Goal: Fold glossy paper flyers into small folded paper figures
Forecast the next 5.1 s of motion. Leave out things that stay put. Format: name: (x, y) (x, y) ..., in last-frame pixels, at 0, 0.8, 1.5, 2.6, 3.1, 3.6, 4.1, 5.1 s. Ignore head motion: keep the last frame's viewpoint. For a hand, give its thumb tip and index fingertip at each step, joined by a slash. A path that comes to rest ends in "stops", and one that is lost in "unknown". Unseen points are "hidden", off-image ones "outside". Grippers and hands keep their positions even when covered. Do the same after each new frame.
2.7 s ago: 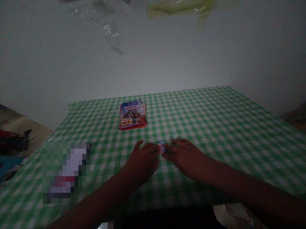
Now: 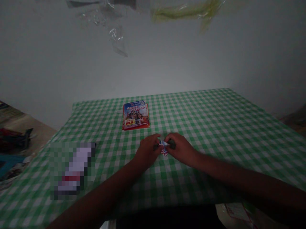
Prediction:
small folded paper boat: (164, 147) (166, 147) (163, 141) (162, 136) (162, 137) (164, 138) (165, 139) (162, 143)
left hand: (161, 147)/(161, 136) (166, 144)/(164, 144) (158, 137)/(156, 138) (162, 144)/(159, 134) (162, 145)/(158, 135) (162, 142)/(158, 136) (162, 142)/(159, 134) (160, 149)/(163, 143)
right hand: (167, 146)/(166, 144) (166, 140)/(165, 143) (169, 134)/(169, 135) (171, 129)/(173, 131) (167, 145)/(168, 128) (167, 142)/(170, 130) (166, 140)/(170, 130) (174, 152)/(162, 148)

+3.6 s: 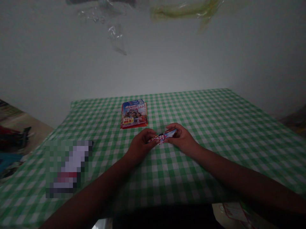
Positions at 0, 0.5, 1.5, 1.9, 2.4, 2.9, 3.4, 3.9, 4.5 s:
small folded paper boat: (162, 137) (163, 138) (160, 142) (159, 143) (162, 141) (164, 140) (164, 139) (161, 138) (159, 141)
left hand: (160, 141)/(156, 135) (159, 141)/(157, 134) (158, 148)/(161, 142) (158, 149)/(161, 143) (159, 156)/(163, 147) (159, 166)/(162, 149) (164, 166)/(163, 147) (160, 164)/(163, 146) (147, 164)/(151, 152)
right hand: (164, 141)/(168, 129) (164, 139)/(168, 130) (171, 152)/(160, 147) (171, 151)/(159, 146) (173, 151)/(161, 146) (176, 146)/(167, 140) (170, 138)/(166, 132) (167, 151)/(161, 138) (166, 152)/(160, 139)

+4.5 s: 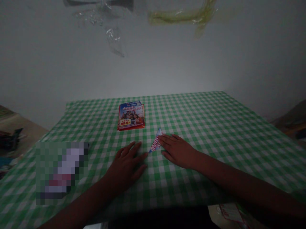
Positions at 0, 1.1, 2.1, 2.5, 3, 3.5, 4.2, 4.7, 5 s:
small folded paper boat: (156, 142) (162, 140) (159, 143) (155, 142) (159, 132) (172, 119) stops
glossy flyer with red-bordered white back: (131, 115) (131, 115) (131, 115) (131, 115) (131, 115) (130, 115) (140, 131) (155, 148) (156, 149)
left hand: (144, 166)/(148, 154) (158, 158)/(162, 148) (157, 157)/(160, 145) (157, 155)/(161, 144) (143, 139)/(142, 135) (136, 135)/(135, 128) (145, 144)/(151, 141) (148, 146)/(152, 143) (149, 151)/(153, 146)
right hand: (163, 153)/(157, 141) (171, 144)/(163, 136) (175, 140)/(169, 136) (165, 149)/(156, 145) (166, 145)/(162, 139) (168, 140)/(167, 130) (166, 148)/(159, 135) (172, 154)/(164, 153) (174, 156)/(168, 156)

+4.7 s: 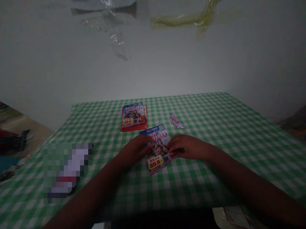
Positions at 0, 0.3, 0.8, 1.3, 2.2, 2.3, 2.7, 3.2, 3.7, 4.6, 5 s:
glossy flyer with red-bordered white back: (158, 149) (158, 150) (167, 153) (166, 155) (160, 144) stops
left hand: (151, 147)/(155, 144) (152, 152)/(156, 147) (156, 156)/(164, 152) (158, 161)/(164, 157) (149, 150)/(153, 148) (150, 151)/(153, 148) (150, 151)/(154, 147) (153, 153)/(154, 147) (152, 153)/(154, 147) (152, 152)/(154, 142) (154, 153)/(154, 142)
right hand: (174, 156)/(166, 154) (177, 157)/(171, 157) (172, 143)/(167, 136) (167, 141)/(165, 134) (164, 158)/(156, 148) (163, 158)/(156, 148) (164, 158)/(156, 147) (164, 158)/(156, 147) (163, 158)/(156, 147) (164, 158)/(157, 147) (168, 153)/(161, 143)

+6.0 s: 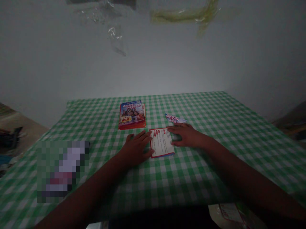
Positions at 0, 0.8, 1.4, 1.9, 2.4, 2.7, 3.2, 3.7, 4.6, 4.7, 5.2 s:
left hand: (153, 152)/(153, 140) (153, 151)/(153, 141) (155, 155)/(153, 137) (155, 156)/(154, 138) (157, 157)/(154, 142) (155, 153)/(154, 142) (150, 152)/(158, 150) (151, 153)/(161, 150) (158, 164)/(163, 154) (158, 165)/(163, 153) (155, 169)/(162, 159)
right hand: (173, 144)/(166, 130) (176, 156)/(167, 130) (169, 150)/(166, 130) (171, 131)/(171, 124) (170, 135)/(170, 134) (171, 133)/(172, 133) (171, 133)/(170, 132) (171, 134)/(168, 129) (176, 141)/(169, 137) (174, 145)/(166, 141) (180, 137)/(172, 133)

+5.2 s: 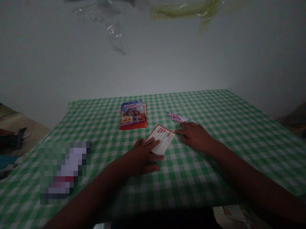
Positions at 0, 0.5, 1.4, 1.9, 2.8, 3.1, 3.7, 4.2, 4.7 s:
left hand: (157, 170)/(164, 159) (156, 170)/(164, 160) (156, 167)/(161, 163) (155, 159)/(157, 159) (153, 153)/(157, 142) (153, 153)/(156, 143) (158, 156)/(161, 144) (158, 152)/(159, 149) (157, 152)/(157, 151)
right hand: (182, 137)/(174, 133) (171, 139)/(168, 133) (172, 134)/(173, 134) (170, 146)/(165, 139) (167, 154)/(158, 152) (165, 154)/(156, 150) (166, 156)/(155, 148) (167, 149)/(165, 145) (171, 148)/(172, 145)

